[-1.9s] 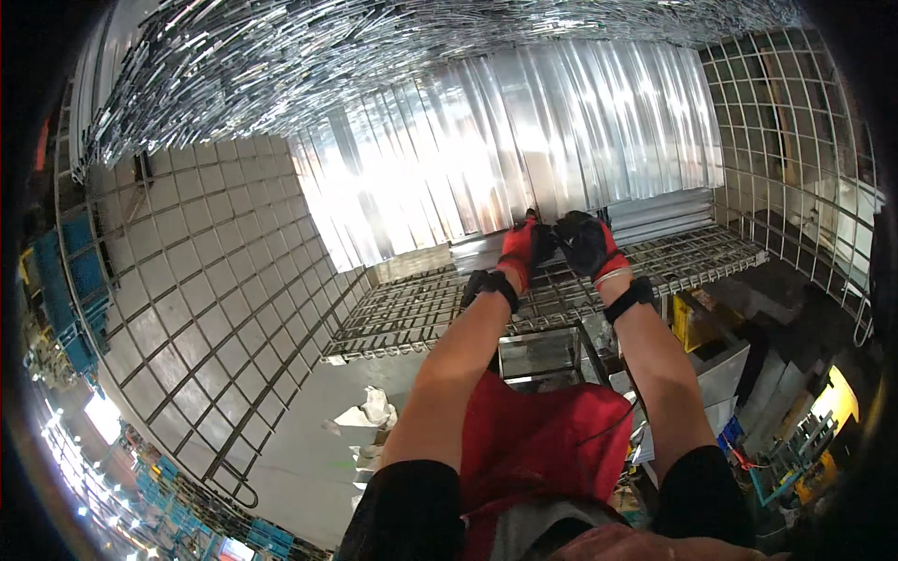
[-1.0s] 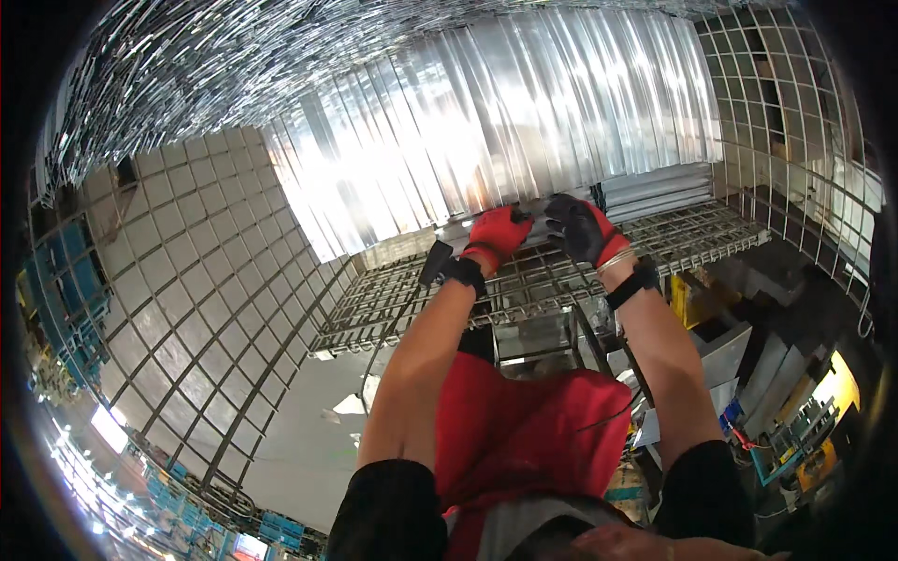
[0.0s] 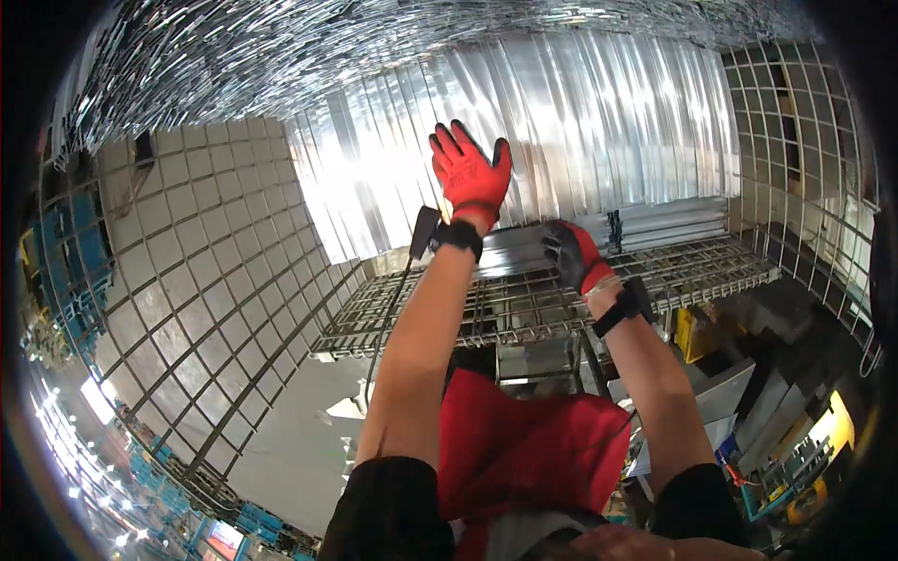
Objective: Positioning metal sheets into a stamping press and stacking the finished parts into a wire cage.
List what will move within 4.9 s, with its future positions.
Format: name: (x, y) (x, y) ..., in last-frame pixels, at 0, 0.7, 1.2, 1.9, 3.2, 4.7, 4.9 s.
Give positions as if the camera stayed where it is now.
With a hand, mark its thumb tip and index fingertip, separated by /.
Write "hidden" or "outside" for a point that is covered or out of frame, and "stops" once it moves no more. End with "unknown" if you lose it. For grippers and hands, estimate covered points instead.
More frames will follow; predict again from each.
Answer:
bunch of shiny metal strips: (512, 133) (523, 134) (523, 122) (537, 131) (542, 136) hidden hidden
left hand: (504, 146)/(452, 125) (534, 225)/(516, 205) (554, 208)/(535, 201) (548, 115)/(515, 82) (593, 109)/(538, 82) (594, 309)/(587, 276) (618, 395)/(621, 365)
right hand: (552, 223)/(543, 223) (668, 249)/(673, 233) (666, 245)/(671, 232) (665, 248)/(672, 234) (670, 247)/(673, 237) (691, 354)/(705, 337) (648, 498)/(657, 488)

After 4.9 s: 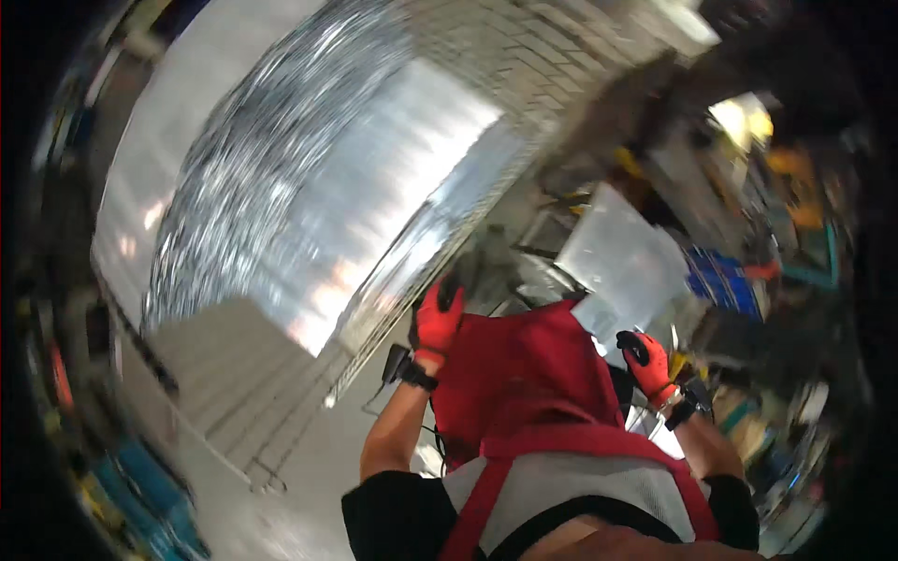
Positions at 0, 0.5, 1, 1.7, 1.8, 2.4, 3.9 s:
flat silver metal strip: hidden hidden hidden (675, 285) (678, 286) (704, 220) (704, 218)
left hand: (460, 291)/(450, 274) (580, 302)/(554, 283) (606, 307)/(592, 290) (628, 346)/(637, 331) (630, 342)/(640, 327) (697, 252)/(691, 270) (688, 262)/(685, 268)
right hand: (623, 350)/(624, 337) (641, 383)/(652, 379) (646, 388)/(653, 379) (673, 311)/(667, 299) (674, 309)/(669, 296) (711, 234)/(705, 237) (712, 230)/(706, 235)

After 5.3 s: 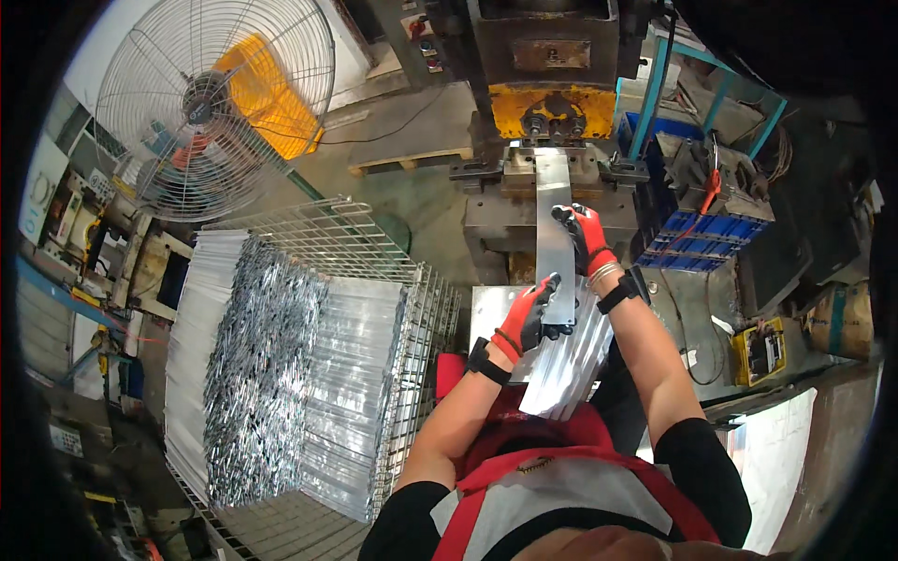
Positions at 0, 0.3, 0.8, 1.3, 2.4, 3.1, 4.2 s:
flat silver metal strip: (556, 236) (557, 237) (553, 246) (525, 296) (479, 353) stops
flat silver metal strip: hidden hidden hidden hidden hidden (562, 344) (559, 235)
left hand: (543, 275)/(563, 284) (546, 282)/(560, 286) (551, 283)/(562, 288) (544, 330)/(548, 320) (551, 398)/(528, 364) (545, 398)/(531, 379) (548, 280)/(565, 280)
right hand: (562, 209)/(559, 216) (564, 214)/(558, 215) (568, 217)/(560, 217) (567, 250)/(558, 253) (612, 332)/(602, 326) (599, 337)/(587, 335) (567, 226)/(561, 227)

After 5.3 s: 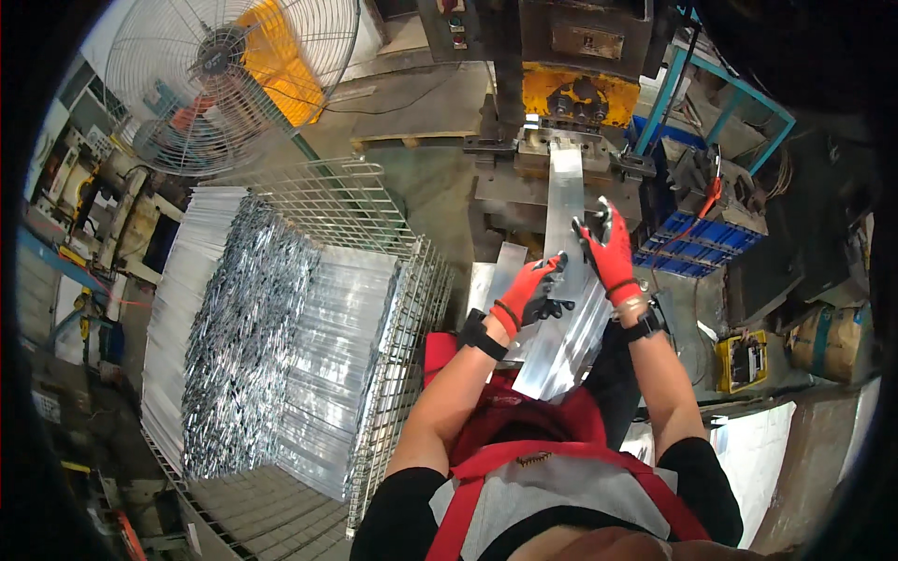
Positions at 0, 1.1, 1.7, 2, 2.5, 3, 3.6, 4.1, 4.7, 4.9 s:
flat silver metal strip: (565, 224) (568, 220) (565, 225) (565, 220) (569, 221) (507, 282) stops
flat silver metal strip: hidden hidden hidden hidden hidden hidden hidden (576, 303) (569, 222) (568, 221)
left hand: (548, 261)/(561, 260) (557, 264)/(572, 266) (556, 260)/(565, 267) (556, 260)/(567, 256) (564, 253)/(594, 264) (517, 353)/(479, 339) (548, 376)/(515, 332) (567, 375)/(541, 327) (559, 267)/(574, 265) (562, 262)/(576, 265)
right hand: (585, 224)/(603, 203) (577, 202)/(570, 203) (573, 200)/(569, 201) (575, 199)/(569, 198) (583, 203)/(572, 198) (619, 268)/(607, 260) (632, 308)/(621, 301) (574, 304)/(575, 296) (577, 207)/(572, 208) (573, 205)/(567, 207)

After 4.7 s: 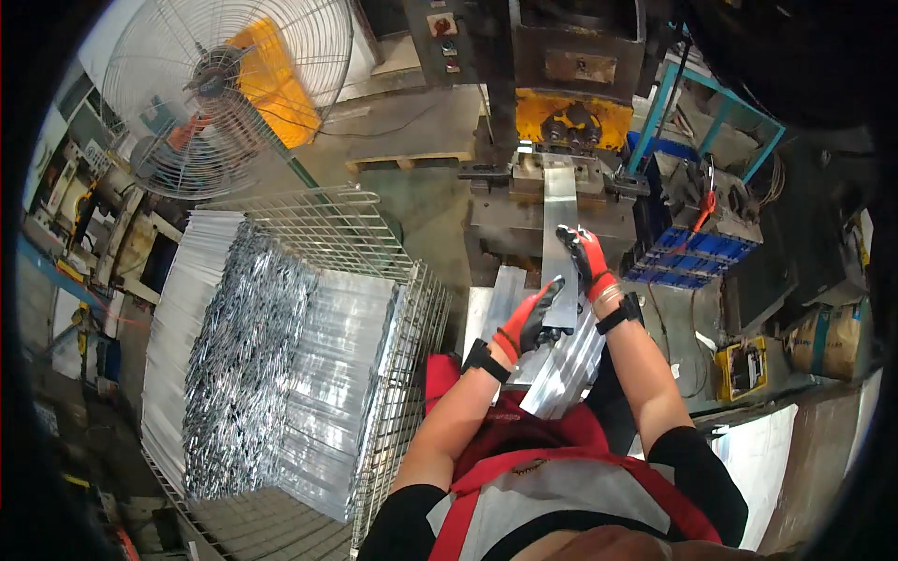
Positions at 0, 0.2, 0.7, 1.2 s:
left hand: (551, 292)/(565, 288) (554, 287)/(567, 288) (555, 283)/(562, 291) (530, 331)/(527, 333)
right hand: (567, 231)/(562, 232) (563, 229)/(557, 231) (561, 232)/(556, 233) (576, 256)/(588, 232)

